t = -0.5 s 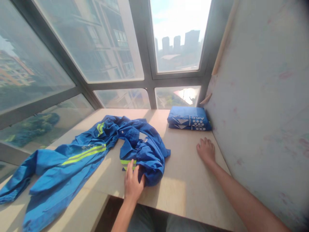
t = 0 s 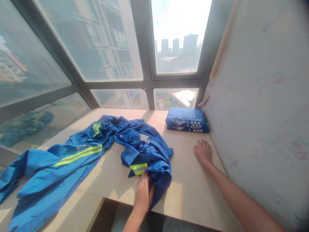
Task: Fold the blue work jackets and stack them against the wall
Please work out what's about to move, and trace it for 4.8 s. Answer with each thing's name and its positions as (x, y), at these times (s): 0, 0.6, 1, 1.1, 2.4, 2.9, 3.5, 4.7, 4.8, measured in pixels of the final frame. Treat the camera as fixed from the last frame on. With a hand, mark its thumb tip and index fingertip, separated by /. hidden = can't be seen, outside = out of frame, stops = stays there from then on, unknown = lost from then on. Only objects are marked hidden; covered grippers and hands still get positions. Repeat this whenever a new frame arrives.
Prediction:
dark blue work jacket with white patch: (147, 155) (147, 154) (146, 153) (146, 151) (153, 157) (163, 158) (166, 156) (159, 164) (158, 163)
left hand: (151, 184)/(152, 177) (149, 184)/(153, 175) (148, 183)/(152, 174) (149, 182)/(152, 174) (131, 186)/(132, 177) (134, 181)/(135, 177) (142, 172)/(143, 165) (148, 182)/(149, 169) (147, 180)/(148, 167)
right hand: (197, 146)/(198, 141) (196, 146)/(194, 142) (170, 158)/(168, 148) unknown

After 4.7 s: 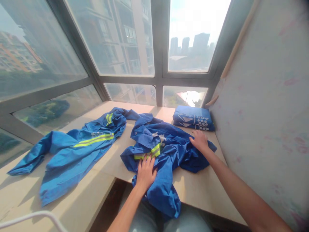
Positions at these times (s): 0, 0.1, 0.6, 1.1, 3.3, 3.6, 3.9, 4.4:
dark blue work jacket with white patch: (165, 153) (165, 153) (156, 158) (157, 158) (157, 165) (160, 164) (162, 162) (159, 152)
left hand: (154, 168)/(155, 157) (154, 167)/(155, 156) (136, 143)/(137, 136) (130, 156)/(127, 149) (84, 148)/(77, 145) (150, 160)/(151, 149) (160, 175)/(165, 165) (156, 158)/(160, 152)
right hand: (182, 138)/(183, 135) (186, 138)/(186, 136) (189, 174)/(185, 174) (190, 165)/(185, 170) (220, 125)/(218, 126) (178, 149)/(176, 145) (171, 167)/(168, 163) (165, 150)/(162, 149)

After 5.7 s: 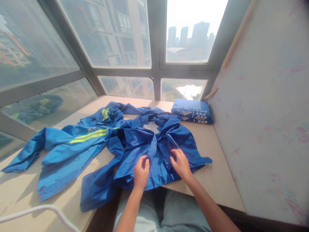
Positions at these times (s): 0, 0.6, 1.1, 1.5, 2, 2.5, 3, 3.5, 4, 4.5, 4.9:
left hand: (148, 160)/(149, 157) (140, 166)/(136, 163) (150, 169)/(149, 162) (159, 167)/(160, 165) (158, 171)/(162, 167) (160, 171)/(161, 168) stops
right hand: (172, 156)/(170, 152) (169, 160)/(167, 156) (179, 155)/(179, 152) (173, 159)/(172, 159) (165, 167)/(163, 167) (163, 169)/(161, 169) (164, 169)/(161, 168) (163, 170)/(160, 168) (164, 170)/(160, 168) (164, 171)/(160, 170) (165, 169)/(162, 171)

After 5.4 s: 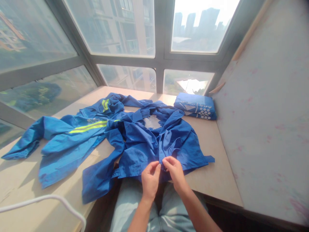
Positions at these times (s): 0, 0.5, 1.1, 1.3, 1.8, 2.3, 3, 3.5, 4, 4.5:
left hand: (160, 165)/(159, 163) (167, 171)/(168, 171) (157, 151)/(159, 148) (158, 150)/(159, 150) (158, 151)/(160, 149) (155, 155)/(159, 153) (155, 156)/(159, 153) (157, 155)/(160, 153) stops
right hand: (163, 160)/(163, 164) (167, 154)/(165, 155) (166, 148)/(163, 147) (165, 149)/(164, 149) (163, 150)/(159, 148) (162, 152)/(159, 150) stops

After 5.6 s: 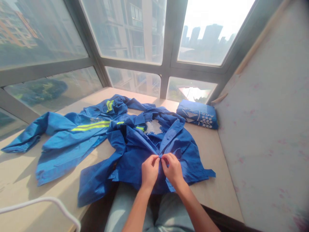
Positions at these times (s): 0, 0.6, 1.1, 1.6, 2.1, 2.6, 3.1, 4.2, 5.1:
left hand: (158, 159)/(161, 158) (160, 158)/(160, 158) (158, 157)/(157, 157) (160, 157)/(158, 157) (160, 158)/(157, 157) (160, 159)/(159, 158) (156, 165)/(159, 159) (146, 146)/(147, 146) (156, 138)/(158, 137)
right hand: (163, 159)/(161, 160) (163, 159)/(160, 160) (165, 159)/(161, 161) (162, 159)/(159, 160) (161, 159)/(160, 161) (161, 155)/(162, 159) (161, 161)/(160, 163) (166, 141)/(166, 143) (160, 139)/(158, 138)

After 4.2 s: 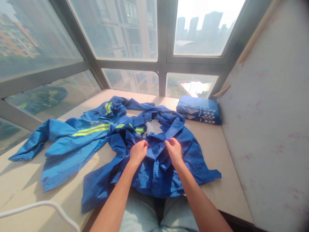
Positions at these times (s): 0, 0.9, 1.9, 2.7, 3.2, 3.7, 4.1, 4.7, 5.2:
left hand: (146, 146)/(148, 147) (156, 139)/(158, 137) (155, 142)/(159, 140) (157, 141)/(158, 141) (156, 142)/(157, 141) (157, 142)/(157, 141) (158, 142)/(156, 141) (158, 144)/(161, 143) (157, 143)/(157, 143)
right hand: (166, 141)/(167, 143) (160, 140)/(158, 139) (159, 142)/(157, 140) (160, 143)/(158, 143) (159, 143)/(157, 143) (160, 142)/(158, 144) (161, 142)/(159, 144) (161, 143)/(159, 145) (160, 144)/(159, 147)

